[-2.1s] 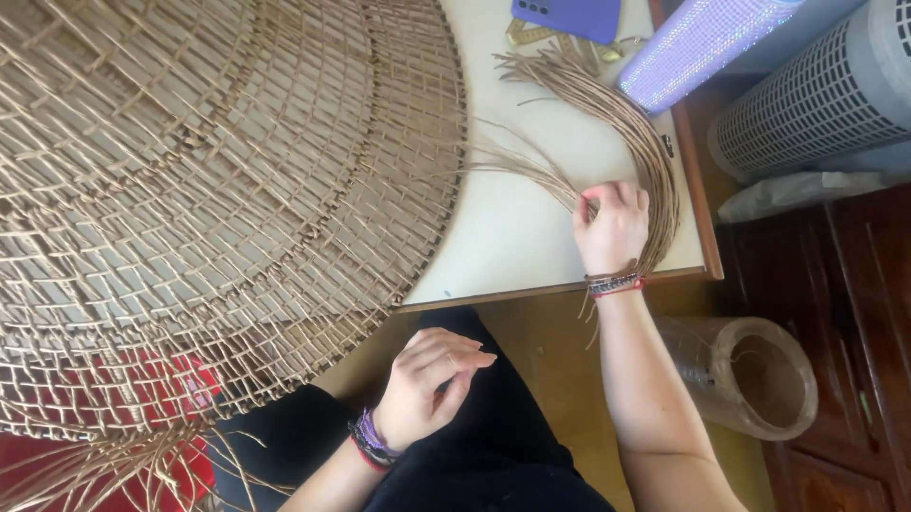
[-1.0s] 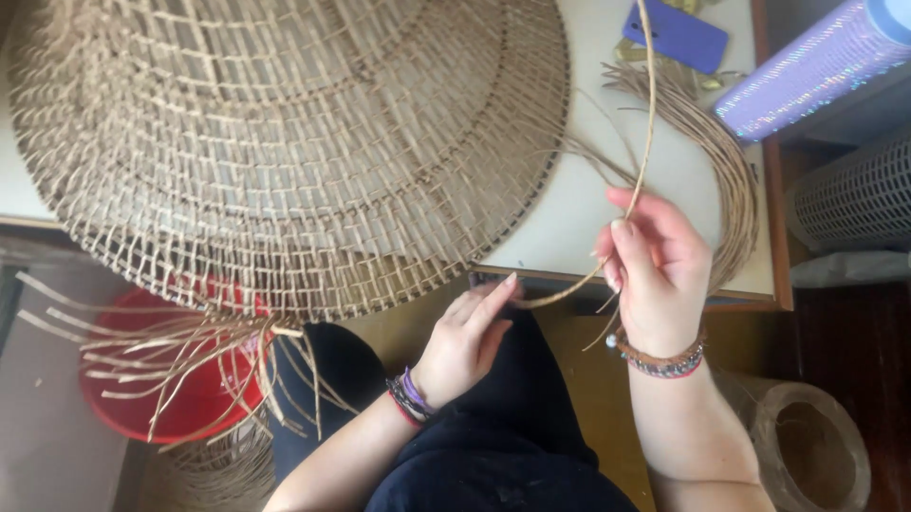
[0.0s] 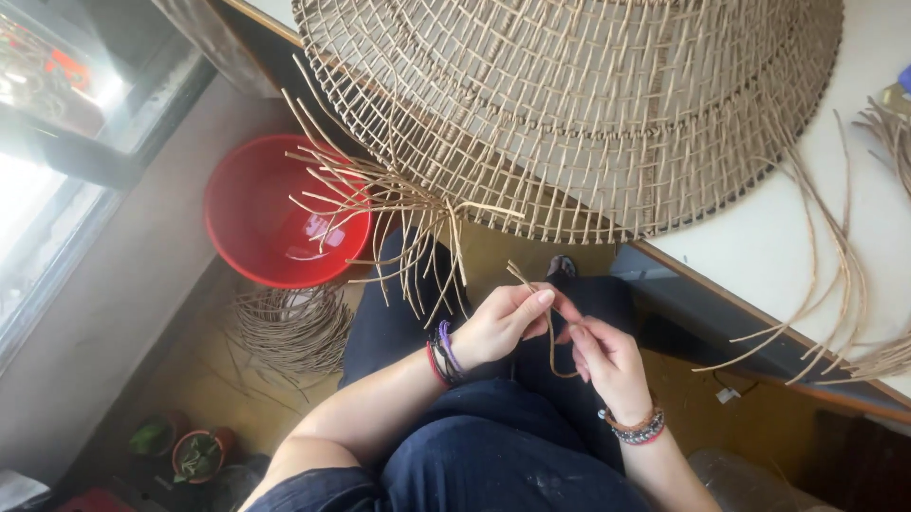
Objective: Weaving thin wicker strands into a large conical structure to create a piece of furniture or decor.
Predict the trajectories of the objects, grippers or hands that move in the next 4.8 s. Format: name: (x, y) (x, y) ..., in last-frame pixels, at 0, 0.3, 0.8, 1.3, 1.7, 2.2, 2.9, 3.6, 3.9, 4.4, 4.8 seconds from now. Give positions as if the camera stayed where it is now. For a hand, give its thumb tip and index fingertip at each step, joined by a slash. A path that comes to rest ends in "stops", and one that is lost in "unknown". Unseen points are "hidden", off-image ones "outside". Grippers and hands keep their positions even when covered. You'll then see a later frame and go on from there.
thin tan wicker strand: (557, 364) (547, 347) (544, 303) (549, 256) (494, 231) (482, 270) (482, 247) (454, 252) (465, 224) (456, 228) (458, 265)
left hand: (549, 290)/(576, 314) (535, 293)/(539, 324) (522, 271)/(538, 290) (497, 254)/(502, 242) (513, 246)/(506, 219) (491, 313)/(474, 323) (481, 228)/(470, 193) (431, 219)/(455, 238) (404, 183)/(430, 193) (401, 194)/(430, 212) (436, 261)/(443, 275)
right hand: (579, 328)/(561, 340) (549, 361)/(537, 364) (565, 331)/(558, 336) (580, 273)/(571, 251) (499, 233)/(498, 206) (497, 289)/(478, 270) (492, 253)/(491, 245) (475, 261)/(476, 265) (491, 259)/(499, 267) (489, 263)/(488, 265) (466, 325)/(465, 310)

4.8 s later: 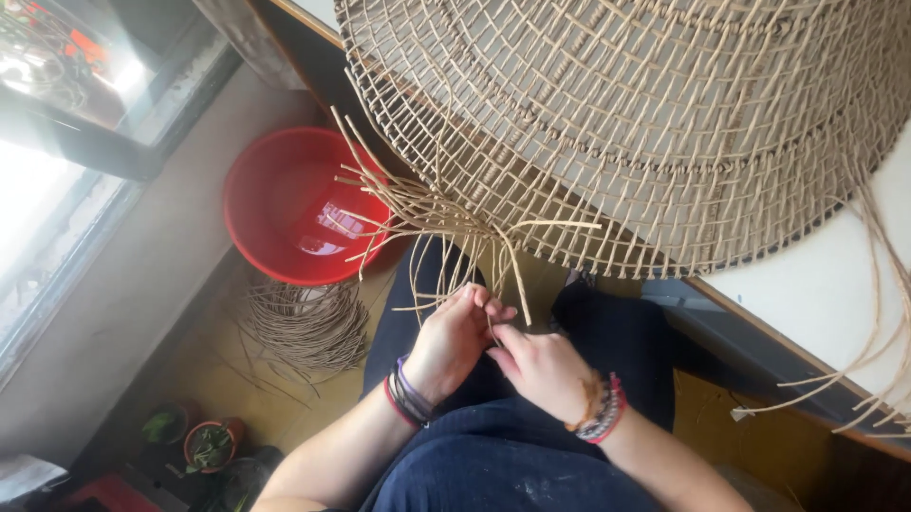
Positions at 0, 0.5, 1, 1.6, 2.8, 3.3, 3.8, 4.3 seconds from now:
thin tan wicker strand: hidden hidden hidden hidden (633, 404) (571, 392) (582, 345) (597, 283)
left hand: (471, 287)/(478, 303) (448, 278)/(446, 313) (431, 291)/(385, 223) (734, 417)/(761, 419) (575, 311)/(604, 279) (553, 305)/(570, 328) (570, 303)/(603, 290) (517, 261)/(515, 248)
right hand: (497, 355)/(497, 339) (517, 252)/(522, 207) (513, 255)/(526, 213) (838, 335)/(886, 327) (648, 364)/(630, 375) (593, 371)/(576, 358) (591, 368)/(584, 379) (636, 319)/(633, 294)

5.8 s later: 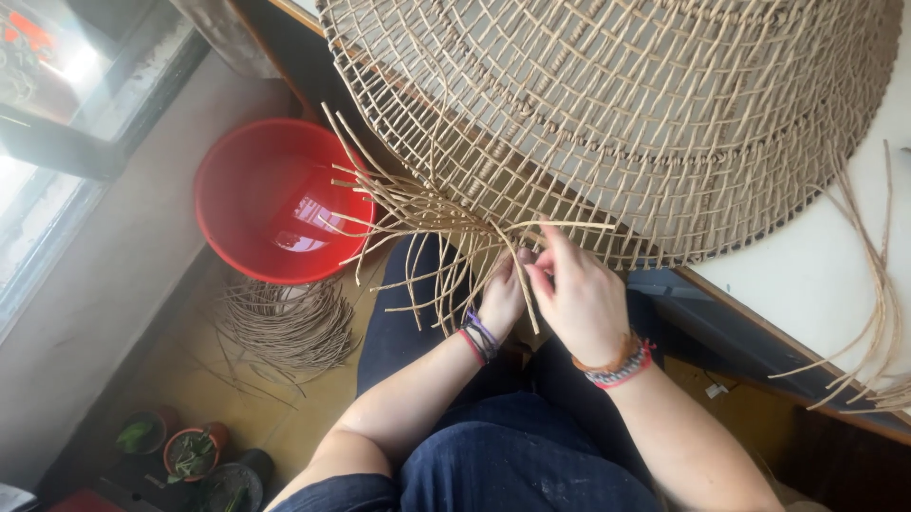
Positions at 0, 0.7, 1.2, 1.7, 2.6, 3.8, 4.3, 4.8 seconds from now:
thin tan wicker strand: (524, 253) (527, 259) (518, 279) (505, 256) (494, 286) hidden hidden hidden
left hand: (531, 253)/(535, 255) (522, 243)/(518, 242) (518, 279)/(531, 259) (463, 207)/(480, 231) (489, 308)/(504, 311) (459, 250)/(451, 185) (701, 434)/(697, 429) (768, 402)/(767, 397)
right hand: (532, 263)/(542, 223) (527, 264)/(536, 250) (524, 274)/(510, 282) (519, 274)/(522, 278) (495, 346)/(501, 330) (505, 244)/(519, 197) (624, 310)/(653, 268) (888, 337)/(898, 341)

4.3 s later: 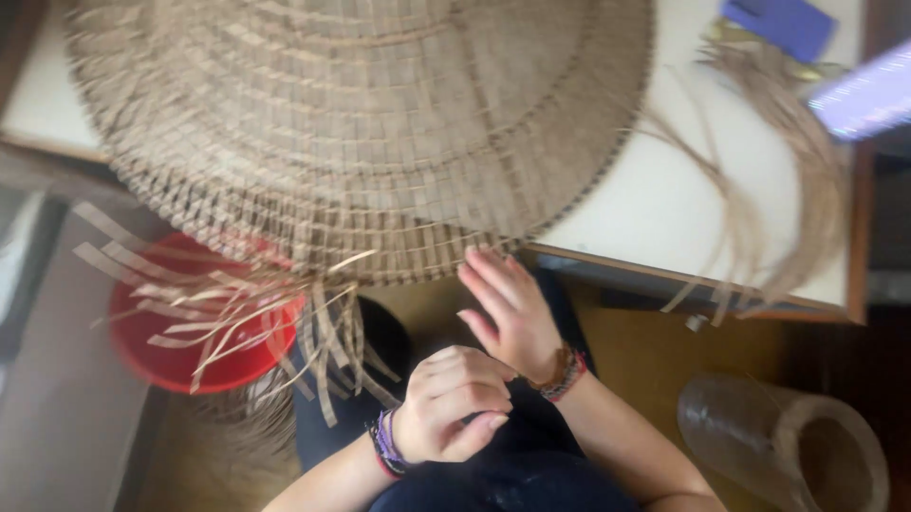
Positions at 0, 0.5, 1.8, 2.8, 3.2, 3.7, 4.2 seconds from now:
thin tan wicker strand: hidden hidden (484, 321) (446, 328) (446, 325) (425, 314) (388, 288)
left hand: (508, 411)/(506, 407) (596, 343)/(595, 339) (466, 298)/(483, 276) (420, 312)/(437, 316) (380, 297)/(392, 294) (388, 290)/(411, 281) (397, 300)/(365, 287)
right hand: (464, 312)/(462, 269) (718, 227)/(724, 228) (487, 320)/(479, 331) (464, 350)/(461, 350) (457, 332)/(447, 321) (414, 321)/(405, 319) (370, 312)/(370, 304)

